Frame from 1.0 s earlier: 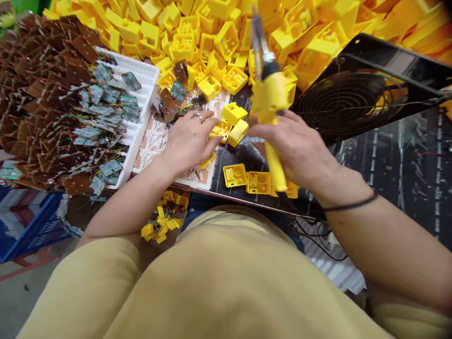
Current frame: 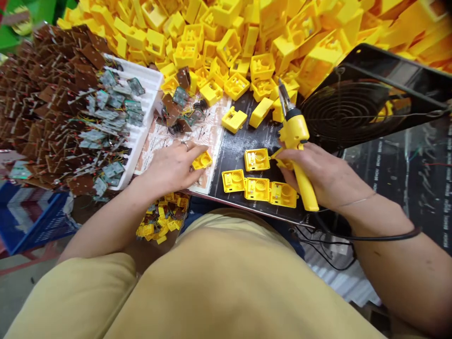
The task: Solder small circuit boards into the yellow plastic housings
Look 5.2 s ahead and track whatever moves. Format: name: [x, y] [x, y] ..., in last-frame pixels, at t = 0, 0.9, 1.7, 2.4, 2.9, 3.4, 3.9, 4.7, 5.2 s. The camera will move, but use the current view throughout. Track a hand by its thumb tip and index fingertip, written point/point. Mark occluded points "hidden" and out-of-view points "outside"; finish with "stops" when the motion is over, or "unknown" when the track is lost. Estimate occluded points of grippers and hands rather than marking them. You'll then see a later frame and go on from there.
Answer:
yellow soldering gun: [295, 137] [324, 161] hidden hidden [295, 171] [259, 167] [278, 187] [312, 221] [306, 213]
yellow plastic housing: [281, 157] [289, 167] stops
yellow plastic housing: [202, 161] [244, 160] [241, 159] stops
wired circuit board assembly: [184, 79] [184, 79] [178, 53] [209, 142] [208, 147] [208, 150] [209, 151] [210, 138] [208, 137]
left hand: [200, 168]/[204, 148] [256, 179]/[256, 143] [174, 54]/[173, 43] [216, 163]/[213, 163] [220, 171]/[220, 171] [221, 177]/[222, 181] [221, 182]/[222, 186] [223, 179]/[221, 185] [222, 172]/[224, 171]
right hand: [282, 166]/[275, 158] [277, 200]/[279, 177] unknown

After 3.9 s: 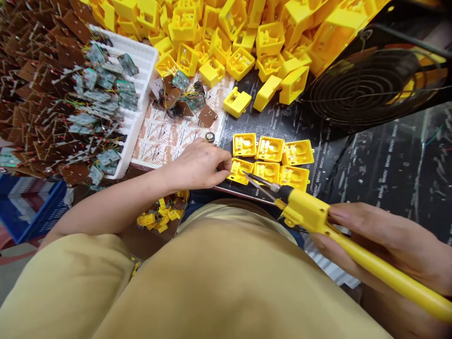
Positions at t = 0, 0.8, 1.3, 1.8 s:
yellow soldering gun: [285, 173] [320, 208] [314, 200] [315, 199]
wired circuit board assembly: [210, 137] [210, 122] [209, 120] [208, 135]
left hand: [222, 170]/[223, 175] [224, 167]/[222, 173] [224, 160]/[226, 159] [222, 158]/[221, 160]

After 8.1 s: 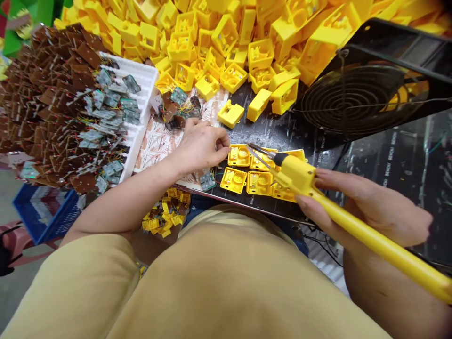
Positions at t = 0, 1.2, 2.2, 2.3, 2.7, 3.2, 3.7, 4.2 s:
wired circuit board assembly: [206, 179] [208, 178] [195, 178] stops
wired circuit board assembly: hidden hidden hidden [185, 106] [166, 56] [201, 92] stops
wired circuit board assembly: hidden hidden hidden hidden hidden [173, 95] [166, 65] [157, 25]
left hand: [226, 149]/[225, 151] [225, 150]/[225, 150] [197, 106]/[194, 99] [190, 91]/[188, 92] [166, 8]/[145, 37] [168, 24]/[147, 36] [212, 102]/[224, 97] [172, 7]/[172, 27]

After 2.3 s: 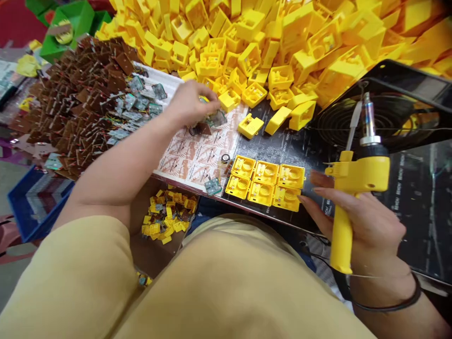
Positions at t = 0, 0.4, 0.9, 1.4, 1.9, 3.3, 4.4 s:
yellow soldering gun: [353, 177] [353, 180] [355, 182] [353, 183] [351, 182] [343, 159] [309, 159]
wired circuit board assembly: [210, 115] [204, 72] [228, 105] stops
wired circuit board assembly: hidden hidden [203, 104] [203, 79] [203, 45] [231, 164] [229, 163]
left hand: [217, 102]/[214, 103] [211, 33]/[186, 54] [214, 46]/[188, 53] [235, 114]/[245, 110] [216, 33]/[208, 47] [241, 166]/[237, 155] [229, 156]/[236, 155]
right hand: [304, 195]/[316, 190] [312, 193]/[316, 185] [313, 195]/[318, 196] [315, 196]/[316, 197] [316, 194]/[317, 196] [299, 188]/[307, 180] [270, 193]/[278, 177]

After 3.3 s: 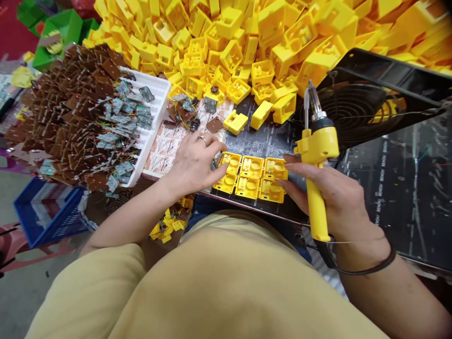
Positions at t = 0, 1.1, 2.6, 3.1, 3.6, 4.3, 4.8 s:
yellow soldering gun: [316, 149] [285, 151] [258, 138] hidden hidden [301, 197] [292, 196]
left hand: [225, 162]/[223, 152] [213, 153]/[221, 151] [229, 162]/[232, 164] [234, 163]/[233, 168] [241, 163]/[237, 166] stops
right hand: [281, 180]/[285, 171] [253, 186]/[258, 170] [240, 166]/[234, 159] unknown

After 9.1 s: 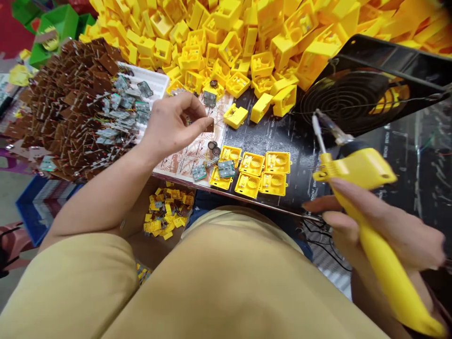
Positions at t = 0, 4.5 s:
left hand: [211, 124]/[203, 126] [230, 168]/[224, 170]

